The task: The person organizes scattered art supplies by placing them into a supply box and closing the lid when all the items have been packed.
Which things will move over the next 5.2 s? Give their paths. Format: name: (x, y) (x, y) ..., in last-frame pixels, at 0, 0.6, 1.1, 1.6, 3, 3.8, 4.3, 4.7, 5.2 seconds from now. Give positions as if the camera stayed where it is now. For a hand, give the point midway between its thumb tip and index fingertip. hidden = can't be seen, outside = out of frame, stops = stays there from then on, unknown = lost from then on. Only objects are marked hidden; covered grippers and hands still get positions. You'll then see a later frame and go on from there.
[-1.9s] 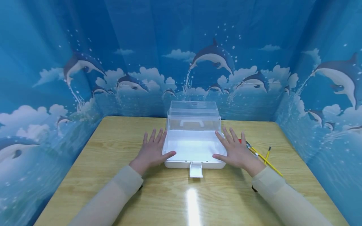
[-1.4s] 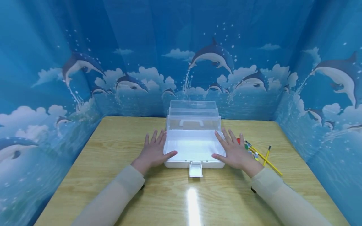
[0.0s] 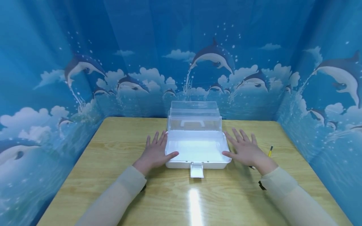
wide yellow paintbrush: (265, 158) (265, 158) (265, 158) (265, 158) (265, 158) (263, 156) (263, 156) (264, 152) (261, 142)
right hand: (223, 142) (239, 141) (250, 146) (254, 150) (262, 157) (259, 158) (262, 157) (267, 156) (261, 148)

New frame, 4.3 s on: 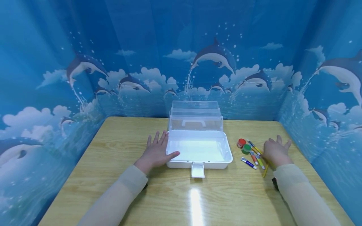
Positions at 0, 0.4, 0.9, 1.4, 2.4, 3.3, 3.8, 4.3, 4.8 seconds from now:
wide yellow paintbrush: (264, 156) (266, 152) (262, 142) (251, 133) (216, 126) (202, 136) (198, 145) (198, 152) (199, 155)
right hand: (263, 157) (268, 156) (262, 148) (252, 139) (217, 130) (201, 137) (197, 148) (198, 155) (200, 158)

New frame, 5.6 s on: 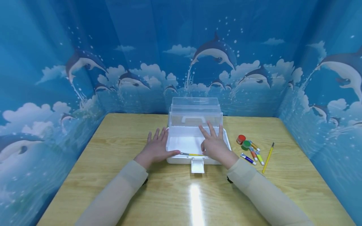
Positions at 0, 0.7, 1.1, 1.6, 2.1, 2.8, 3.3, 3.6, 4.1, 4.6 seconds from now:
right hand: (203, 155) (206, 151) (211, 148) (220, 145) (238, 144) (255, 144) (264, 147) (268, 150) (271, 152) (271, 154)

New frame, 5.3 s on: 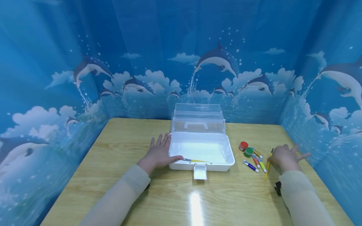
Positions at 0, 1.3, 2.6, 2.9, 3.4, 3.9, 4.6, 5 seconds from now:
thin yellow paintbrush: (270, 163) (267, 156) (255, 136) (248, 134) (233, 130) (217, 135) (203, 146) (203, 151)
right hand: (271, 158) (268, 155) (254, 140) (248, 137) (234, 131) (216, 135) (204, 147) (204, 153)

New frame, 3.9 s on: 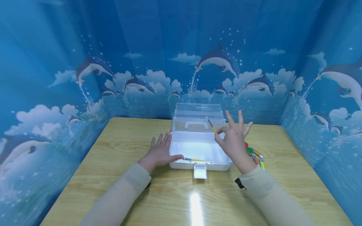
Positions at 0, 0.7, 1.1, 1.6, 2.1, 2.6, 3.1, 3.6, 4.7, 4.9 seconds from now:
thin yellow paintbrush: (217, 134) (203, 145) (203, 150) (202, 153) (201, 157) stops
right hand: (217, 134) (204, 147) (204, 152) (203, 157) (203, 158) (205, 157) (208, 156) (218, 153) (252, 153) (255, 154)

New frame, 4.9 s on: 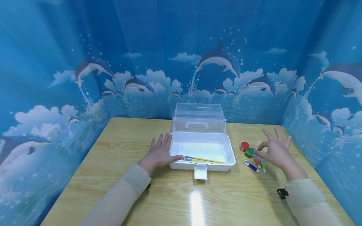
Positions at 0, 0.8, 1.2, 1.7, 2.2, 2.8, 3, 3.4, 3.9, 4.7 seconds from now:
ochre paint tube: (259, 153) (259, 153) (258, 153) (258, 153) (259, 152) (258, 141) (255, 137) (243, 133) (229, 132) (217, 133)
right hand: (256, 154) (260, 155) (257, 155) (258, 157) (259, 157) (262, 147) (258, 143) (247, 139) (232, 136) (219, 136)

